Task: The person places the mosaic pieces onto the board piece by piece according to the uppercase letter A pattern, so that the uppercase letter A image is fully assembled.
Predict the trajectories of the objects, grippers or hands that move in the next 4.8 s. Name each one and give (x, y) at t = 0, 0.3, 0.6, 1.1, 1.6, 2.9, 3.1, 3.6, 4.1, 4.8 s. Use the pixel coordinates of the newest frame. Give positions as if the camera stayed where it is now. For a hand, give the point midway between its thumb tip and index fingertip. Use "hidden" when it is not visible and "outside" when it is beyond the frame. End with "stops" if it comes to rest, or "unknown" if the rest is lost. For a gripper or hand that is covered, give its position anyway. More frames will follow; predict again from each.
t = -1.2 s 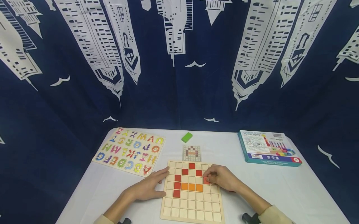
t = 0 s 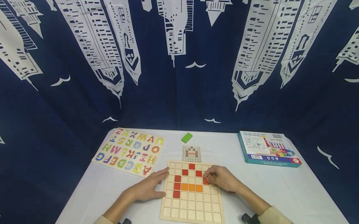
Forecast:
right hand: (210, 179) (210, 179) (210, 179) (209, 179) (216, 175) (232, 183) (233, 182) (233, 183) (235, 183) (233, 181)

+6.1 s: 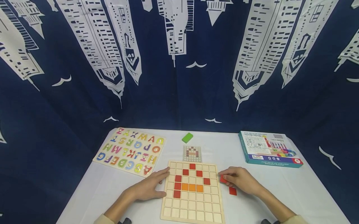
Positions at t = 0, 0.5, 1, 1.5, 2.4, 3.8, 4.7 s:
red square mosaic tile: (223, 180) (218, 181) (214, 182) (210, 185) (207, 188) stops
right hand: (224, 177) (220, 178) (215, 180) (213, 183) (211, 186) (212, 187) (216, 185)

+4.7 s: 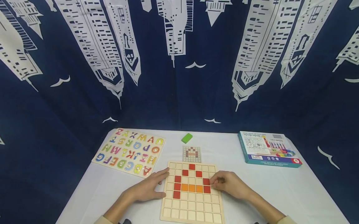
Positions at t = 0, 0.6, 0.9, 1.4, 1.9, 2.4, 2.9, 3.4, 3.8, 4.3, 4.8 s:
red square mosaic tile: (232, 192) (232, 192) (232, 192) (231, 191) (230, 191) (229, 191) (228, 190) (226, 190) (223, 189) (219, 190) (214, 191)
right hand: (216, 185) (231, 188) (234, 190) (232, 191) (231, 191) (230, 191) (229, 190) (227, 190) (225, 189) (221, 189) (215, 189)

